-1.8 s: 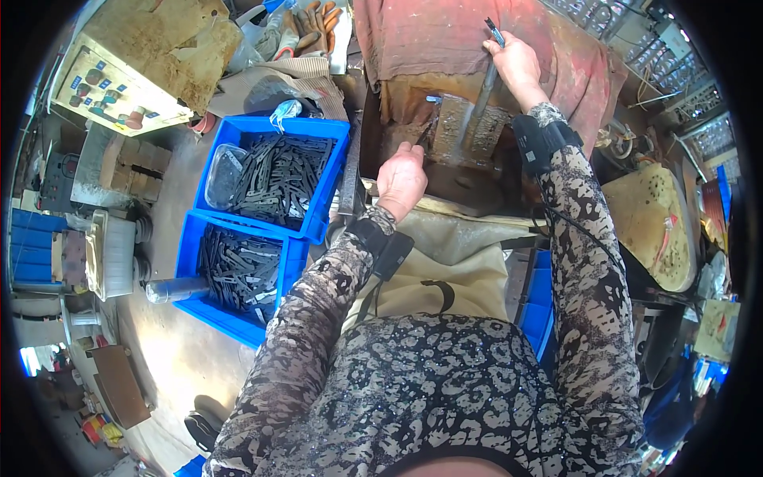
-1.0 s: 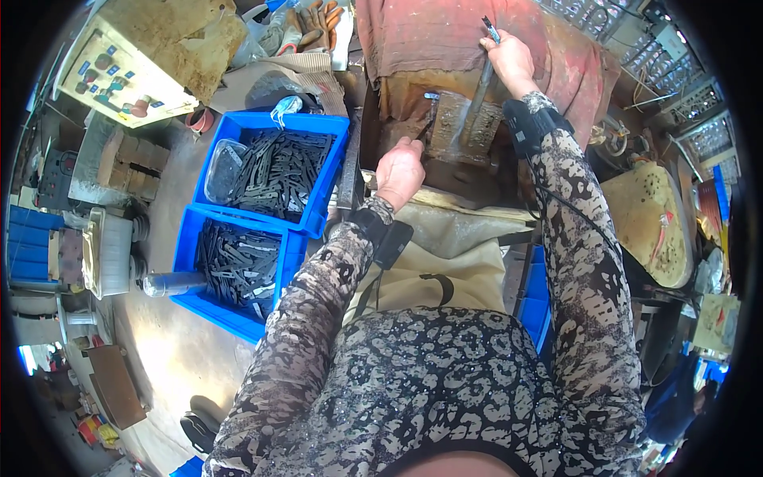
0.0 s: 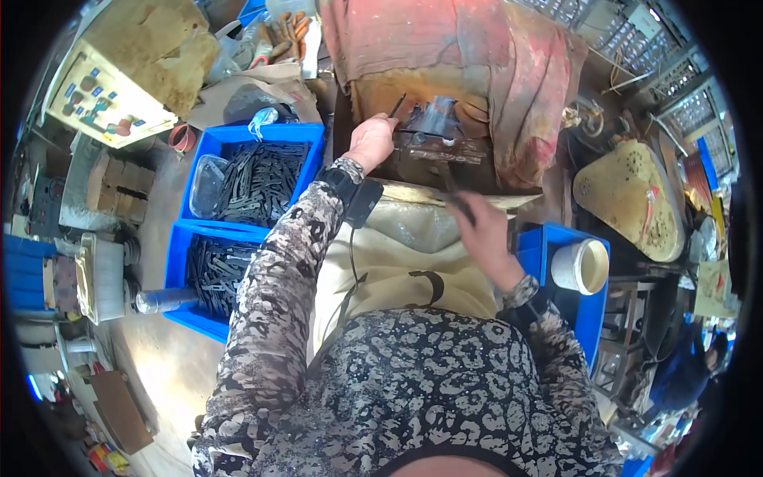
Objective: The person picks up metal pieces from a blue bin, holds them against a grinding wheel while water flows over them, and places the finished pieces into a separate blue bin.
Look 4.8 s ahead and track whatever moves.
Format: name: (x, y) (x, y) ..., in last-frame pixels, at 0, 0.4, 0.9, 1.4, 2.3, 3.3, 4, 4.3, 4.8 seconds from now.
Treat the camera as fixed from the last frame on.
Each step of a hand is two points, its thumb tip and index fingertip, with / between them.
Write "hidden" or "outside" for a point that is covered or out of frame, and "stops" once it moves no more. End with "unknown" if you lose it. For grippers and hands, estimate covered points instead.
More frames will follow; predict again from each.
metal clamp plate with lever handle: (442, 157) (450, 168) (451, 170) (451, 170) (451, 170) (451, 170) (450, 126) (442, 116) (439, 118)
bunch of dark metal strips: (461, 209) (453, 233) (475, 171) (469, 151) (482, 146) stops
dark flat metal strip: (396, 107) (401, 125) (433, 130) (429, 132) (426, 145) (429, 143) hidden hidden hidden
dark flat metal strip: (427, 134) (427, 134) (448, 149) hidden hidden hidden hidden hidden hidden
left hand: (384, 132)/(393, 128) (390, 149)/(388, 154) (415, 149)/(409, 149) (404, 173)/(427, 142) (395, 150)/(414, 143) (429, 208)/(457, 198) (463, 86)/(465, 67) (457, 58)/(452, 41) (451, 61)/(450, 48)
right hand: (453, 208)/(460, 195) (445, 243)/(448, 228) (471, 155)/(466, 154) (470, 142)/(463, 136) (479, 153)/(486, 141) stops

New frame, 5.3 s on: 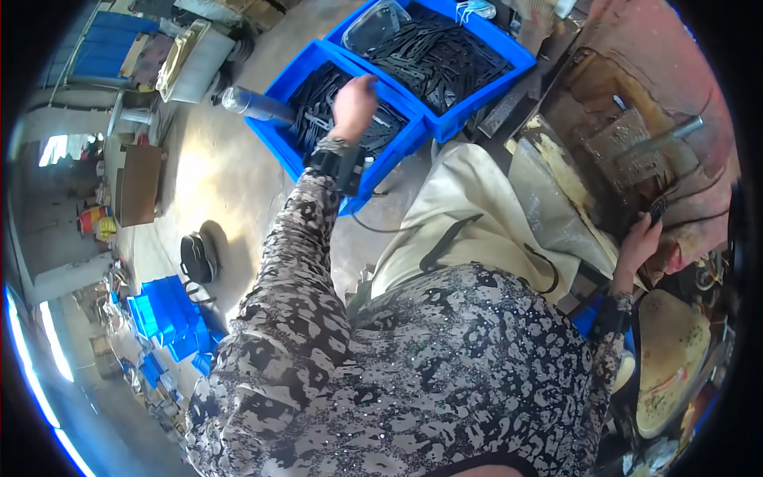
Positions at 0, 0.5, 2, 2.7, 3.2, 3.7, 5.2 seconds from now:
bunch of dark metal strips: (656, 211) (656, 214) (626, 210) (627, 208) (625, 205) (628, 192) (642, 232)
dark flat metal strip: hidden hidden (594, 113) (588, 117) (588, 117) (577, 115) hidden
left hand: (378, 88)/(382, 83) (375, 125)/(379, 114) (571, 130)/(581, 131) (568, 131)/(571, 131) (570, 131)/(572, 132) (564, 122)/(566, 124) (655, 216)/(646, 220)
right hand: (648, 215)/(650, 213) (648, 217)/(649, 215) (622, 210)/(620, 214) (620, 207)/(618, 211) (619, 207)/(617, 212) (618, 196)/(610, 210) (630, 242)/(631, 239)

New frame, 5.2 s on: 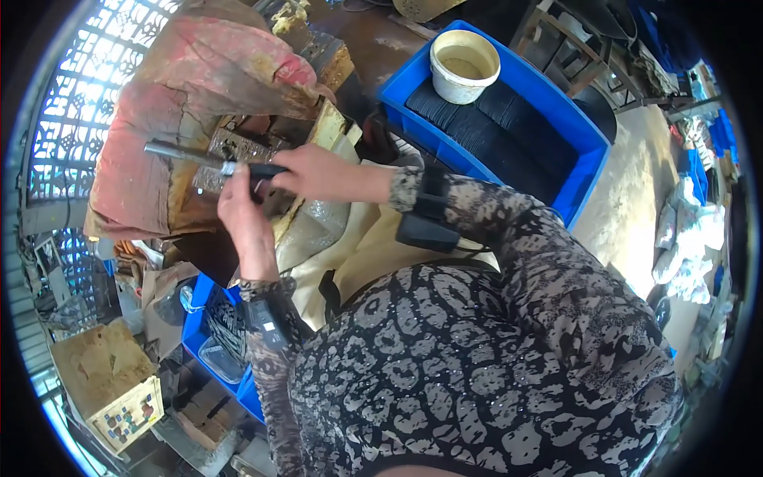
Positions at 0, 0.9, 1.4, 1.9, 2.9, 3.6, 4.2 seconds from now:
bunch of dark metal strips: (262, 171) (478, 70) (508, 72) (506, 87) (457, 135) hidden hidden
dark flat metal strip: hidden (225, 197) (223, 199) (226, 198) (219, 212) (222, 213) (230, 199)
left hand: (236, 171)/(250, 169) (246, 208)/(241, 200) (247, 212)/(240, 203) (249, 212)/(240, 201) (242, 223)/(234, 216) (245, 218)/(239, 210) (248, 213)/(244, 208)
right hand: (276, 184)/(279, 173) (477, 70)/(475, 67) (509, 83)/(512, 89) (504, 100)/(511, 108) (459, 137)/(461, 137) (468, 133)/(477, 144) (477, 107)/(483, 126)

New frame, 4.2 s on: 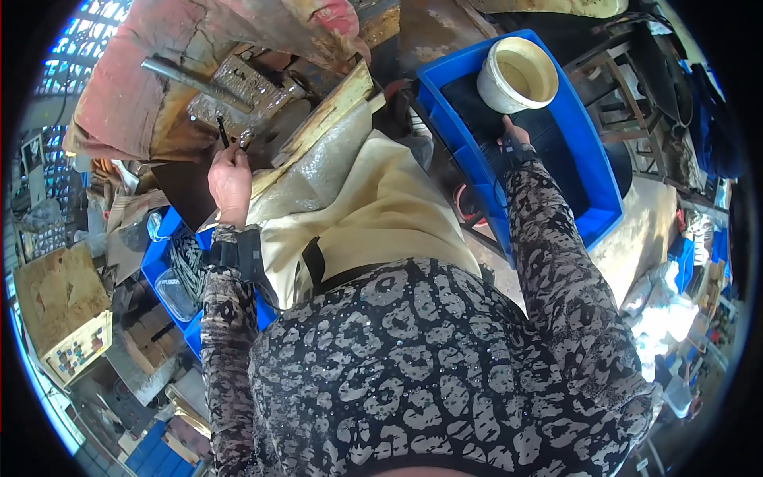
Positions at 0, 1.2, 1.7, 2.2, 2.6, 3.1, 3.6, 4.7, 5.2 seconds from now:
dark flat metal strip: (223, 134) hidden hidden (220, 135) (189, 160) (199, 147) (200, 159) (202, 152) (206, 157)
right hand: (501, 115)/(500, 135) (469, 132)/(490, 131) (464, 128)/(478, 131) (394, 48)/(412, 49) (157, 66)/(181, 36) (136, 91)/(152, 72) (140, 70)/(155, 45) (152, 56)/(161, 47) (153, 59)/(159, 49)

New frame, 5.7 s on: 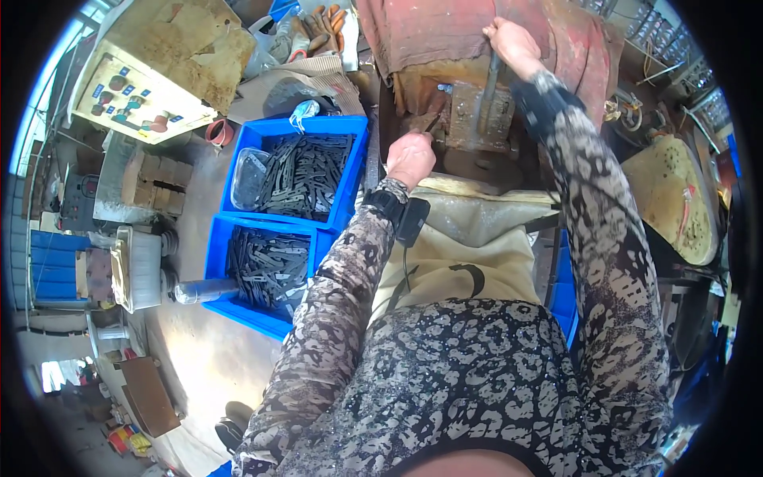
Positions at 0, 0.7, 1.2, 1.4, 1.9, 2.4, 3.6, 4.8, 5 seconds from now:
metal clamp plate with lever handle: (483, 113) (490, 165) (495, 165) (501, 164) (501, 164) (501, 164) (501, 164) (480, 115) (476, 114)
dark flat metal strip: hidden hidden (482, 144) (488, 147) (532, 127) (532, 143) (535, 143) (531, 148) hidden
dark flat metal strip: (430, 124) (451, 116) (458, 135) (465, 114) (453, 117) (468, 139) (492, 144) hidden hidden
left hand: (424, 149)/(428, 143) (437, 142)/(443, 136) (435, 150)/(435, 153) (437, 144)/(436, 147) (435, 142)/(451, 113) (443, 142)/(460, 135) (465, 180)/(492, 164) (490, 51)/(478, 28) (461, 69)/(454, 49)
right hand: (485, 28)/(496, 31) (491, 230)/(497, 229) (490, 232)/(494, 218) (504, 161)/(502, 159) (532, 138)/(534, 141) (536, 150)/(541, 156) stops

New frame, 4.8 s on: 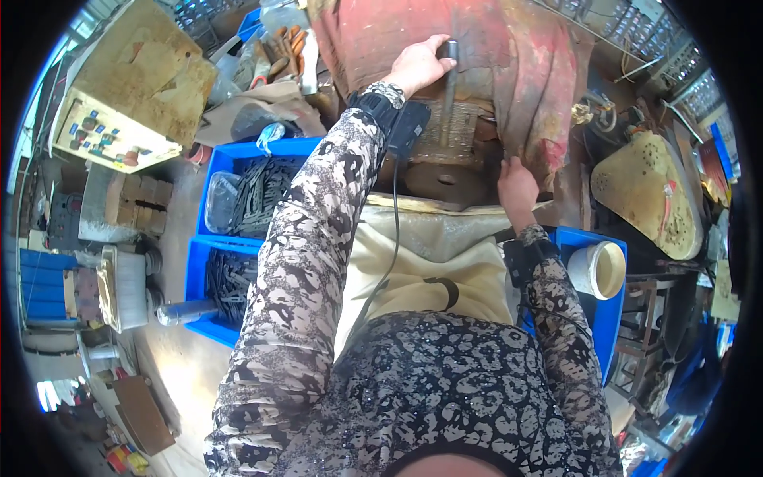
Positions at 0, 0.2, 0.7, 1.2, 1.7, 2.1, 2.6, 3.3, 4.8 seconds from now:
dark flat metal strip: hidden hidden hidden hidden hidden (285, 201) (295, 214) (298, 225) (294, 231)
left hand: (454, 61)/(444, 39) (423, 83)/(418, 62) (261, 197)/(262, 194) (303, 199)/(310, 184) (304, 191)/(306, 186) (281, 201)/(279, 190) (290, 219)/(292, 204) (291, 230)/(290, 228) (423, 199)/(398, 157)
right hand: (505, 163)/(511, 168) (508, 161)/(515, 167) (514, 159)/(520, 152) (524, 166)/(532, 163) (520, 171)/(525, 170) (519, 170)/(523, 167) (514, 170)/(519, 166) (509, 166)/(514, 164) (507, 168)/(513, 165)

